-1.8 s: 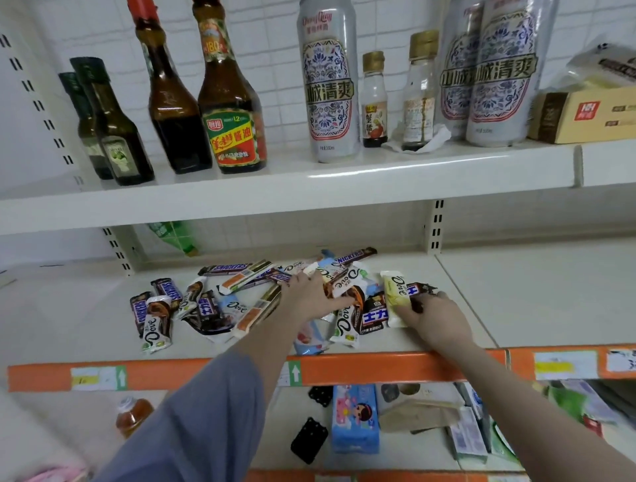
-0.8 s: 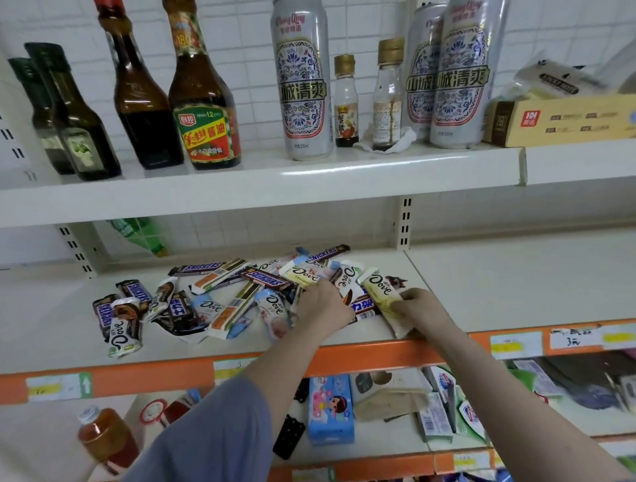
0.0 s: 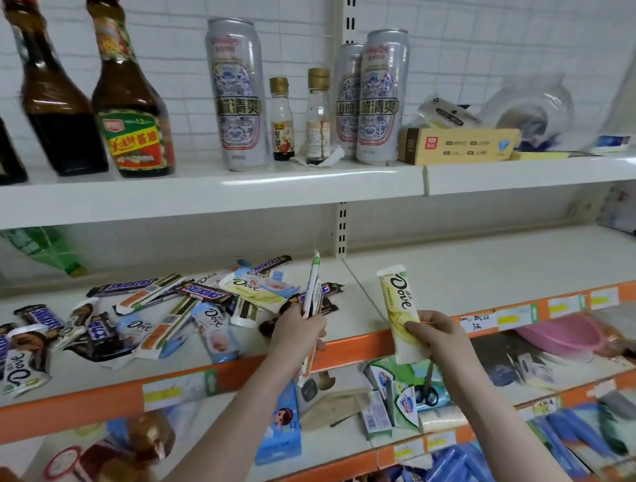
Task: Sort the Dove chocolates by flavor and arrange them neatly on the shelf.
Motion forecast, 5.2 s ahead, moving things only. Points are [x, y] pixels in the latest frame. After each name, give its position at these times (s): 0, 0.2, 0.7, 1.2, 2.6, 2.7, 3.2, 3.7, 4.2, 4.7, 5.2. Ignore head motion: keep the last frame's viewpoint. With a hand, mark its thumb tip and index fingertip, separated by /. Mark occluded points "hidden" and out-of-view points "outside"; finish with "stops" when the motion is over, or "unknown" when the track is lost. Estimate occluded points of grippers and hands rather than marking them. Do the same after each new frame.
yellow Dove bar: [402, 313] [441, 294] [468, 258] [423, 274] [364, 259] stops
white and brown Dove bar: [314, 316] [372, 297] [445, 257] [411, 256] [370, 269] [373, 268] [426, 260] [504, 251] [508, 251] [498, 258] [468, 243]
white and brown Dove bar: [310, 298] [361, 282] [423, 250] [394, 249] [358, 263] [362, 262] [416, 255] [495, 246] [476, 245] [460, 242] [444, 246]
left hand: [320, 318]/[321, 311] [365, 303]/[364, 298] [418, 266]/[417, 259] [392, 260]/[386, 256] [363, 268]/[355, 274] [370, 268]/[356, 274] [421, 277]/[403, 272] [491, 275]/[479, 265] [471, 272]/[463, 264] [461, 266]/[452, 258] [444, 261]/[428, 268]
right hand: [405, 325]/[402, 319] [449, 302]/[445, 298] [481, 259]/[482, 256] [443, 267]/[436, 269] [385, 257]/[377, 250] [386, 256]/[379, 249] [435, 251]/[429, 251] [487, 250]/[484, 255] [497, 251]/[488, 241] [484, 272]/[470, 256] [462, 251]/[453, 243]

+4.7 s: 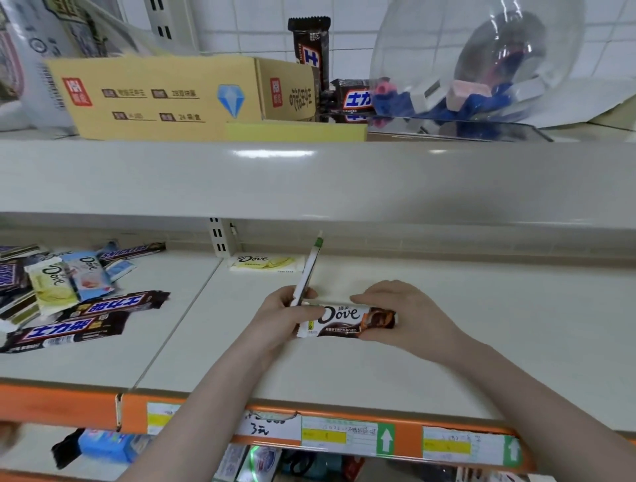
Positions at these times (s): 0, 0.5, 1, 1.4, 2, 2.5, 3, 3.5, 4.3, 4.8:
white and brown Dove bar: [345, 321] [355, 276] [340, 263] [342, 263] [347, 262] stops
white and brown Dove bar: [305, 277] [291, 278] [264, 284] [269, 281] [327, 294] [350, 302] [356, 305] [361, 278] [345, 269] [351, 270]
left hand: [323, 312]/[319, 295] [303, 298]/[285, 301] [276, 298]/[255, 305] [271, 286]/[246, 307] [318, 302]/[311, 304] [354, 308]/[347, 297] [344, 302]/[340, 293] [321, 312]/[310, 294] [322, 326]/[306, 306] [240, 322]/[216, 303]
right hand: [359, 331]/[351, 298] [370, 283]/[366, 267] [356, 268]/[360, 267] [355, 269]/[354, 264] [361, 276]/[352, 271] [368, 296]/[365, 281] [376, 312]/[368, 296] [377, 282]/[373, 271] [361, 273]/[362, 270] [304, 311]/[302, 289]

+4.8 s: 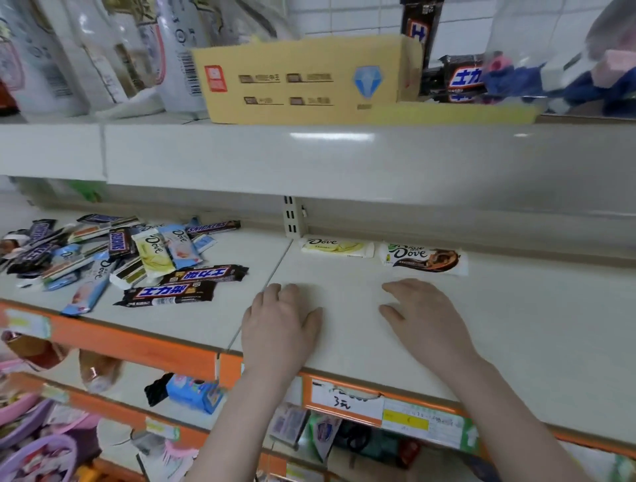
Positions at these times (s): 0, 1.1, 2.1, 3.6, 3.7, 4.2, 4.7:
light blue Dove bar: [180, 245] [180, 245] [180, 245] [242, 288] [243, 290] [270, 294] [517, 352]
brown Snickers bar with Chinese logo: [205, 274] [205, 274] [188, 284] [167, 277] [167, 276] [169, 275] [390, 284]
brown Snickers bar with Chinese logo: [166, 293] [166, 293] [170, 302] [134, 301] [132, 302] [151, 299] [388, 351]
left hand: [319, 301]/[296, 281] [201, 298]/[203, 268] [191, 317]/[189, 271] [162, 316]/[169, 283] [162, 315]/[168, 283] [192, 288]/[194, 273] [411, 316]/[406, 315]
right hand: [382, 297]/[378, 275] [232, 297]/[243, 288] [230, 253]/[232, 238] [238, 282]/[240, 275] [238, 285]/[241, 279] [266, 294]/[269, 291] [519, 355]/[545, 353]

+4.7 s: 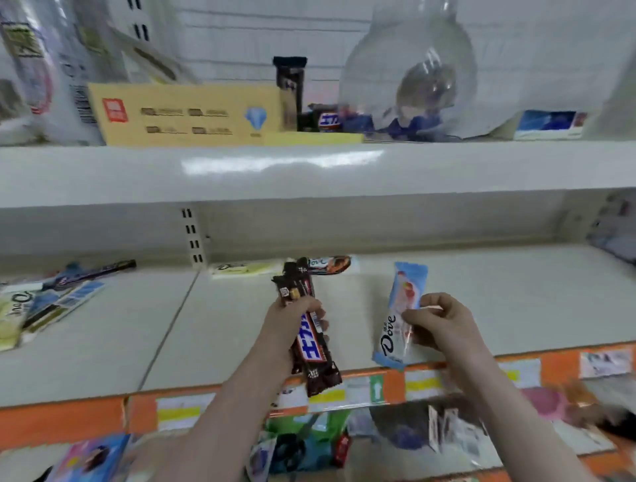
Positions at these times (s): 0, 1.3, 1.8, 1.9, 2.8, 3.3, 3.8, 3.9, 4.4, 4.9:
light blue Dove bar: [400, 315] [451, 279] [427, 287] [425, 281] [395, 261] [384, 263] stops
brown Snickers bar with Chinese logo: [301, 283] [429, 242] [411, 249] [402, 249] [400, 255] [448, 258] [573, 267] [602, 261] outside outside
brown Snickers bar with Chinese logo: [308, 336] [398, 295] [387, 300] [379, 301] [364, 314] [383, 314] [468, 310] [481, 308] [522, 307] [520, 298]
left hand: [323, 307]/[319, 306] [423, 275]/[412, 274] [402, 274]/[396, 277] [392, 273]/[386, 275] [381, 296]/[375, 289] [415, 303]/[408, 295] [501, 299]/[496, 291] [507, 295]/[503, 286] [557, 282]/[541, 283] [537, 267]/[535, 268]
right hand: [401, 316]/[415, 308] [470, 287]/[466, 263] [451, 295]/[445, 277] [448, 288]/[442, 272] [415, 262]/[415, 257] [427, 258]/[422, 257] [508, 267]/[503, 264] [534, 261]/[530, 259] [550, 241]/[550, 238] [540, 276]/[536, 253]

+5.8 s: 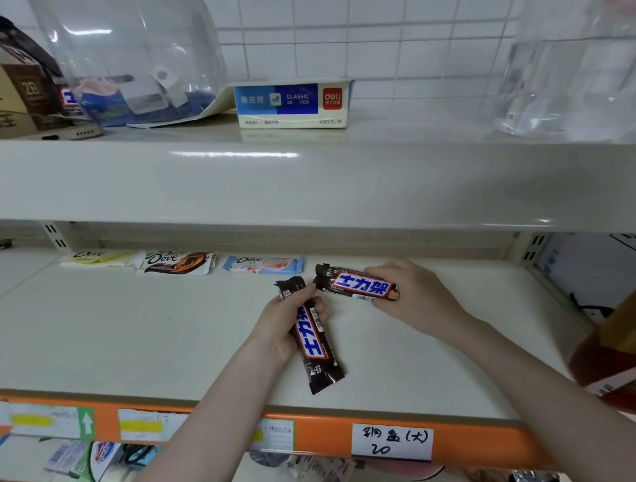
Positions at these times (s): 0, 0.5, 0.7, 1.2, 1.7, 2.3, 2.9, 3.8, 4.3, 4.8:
brown Snickers bar with Chinese logo: [358, 284] [349, 267] [344, 265] stops
brown Snickers bar with Chinese logo: [310, 335] [280, 332] [274, 331] [289, 312] [320, 312] [333, 320] [345, 302] [355, 272] [349, 270] [318, 284]
left hand: [319, 288]/[320, 293] [282, 288]/[287, 293] [278, 288]/[282, 292] [285, 269]/[292, 274] [330, 298]/[325, 289] [357, 319]/[351, 309] [327, 304]/[329, 295] [334, 278]/[331, 261] [314, 287]/[309, 266] [120, 373]/[110, 336]
right hand: [374, 297]/[361, 274] [364, 268]/[361, 264] [359, 269]/[356, 268] [350, 286]/[345, 282] [348, 329]/[347, 316] [354, 272]/[350, 263] [387, 308]/[381, 278] [381, 281]/[374, 258] [371, 287]/[373, 278] [194, 356]/[210, 332]

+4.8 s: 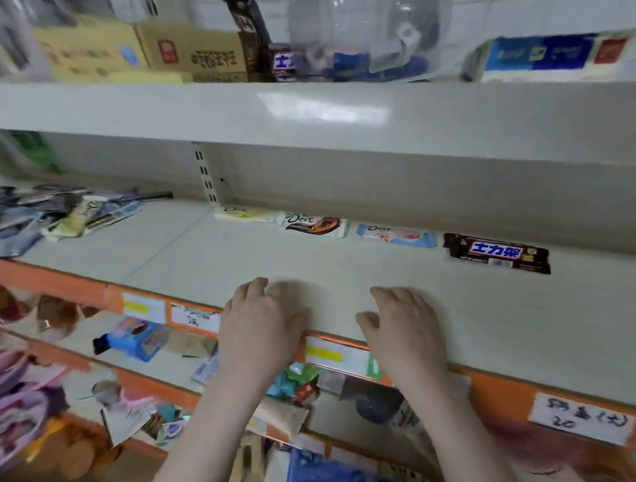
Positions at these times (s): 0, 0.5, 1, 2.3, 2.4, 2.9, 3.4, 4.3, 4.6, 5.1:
yellow Dove bar: [78, 217] [78, 217] [78, 217] [88, 222] [88, 221] [88, 224] [82, 229] [81, 228] [162, 229] [207, 231]
pair of Dove bars, one striped and one blue: hidden [11, 218] [11, 218] [25, 209] [27, 210] [35, 228] [39, 227] [23, 210] [122, 223] [161, 230]
left hand: [301, 307]/[286, 277] [16, 297]/[2, 270] [7, 230]/outside [49, 222]/[42, 218] [49, 211]/[38, 213] [23, 245]/[28, 225] [30, 241]/[26, 232] [37, 214]/[38, 207] [138, 222]/[141, 213] [183, 226]/[178, 219]
right hand: [361, 304]/[368, 286] [104, 281]/[129, 258] [64, 221]/[86, 210] [69, 232]/[99, 220] [70, 231]/[99, 220] [71, 232]/[101, 218] [76, 230]/[92, 213] [84, 232]/[80, 219] [171, 234]/[158, 220] [211, 234]/[204, 219]

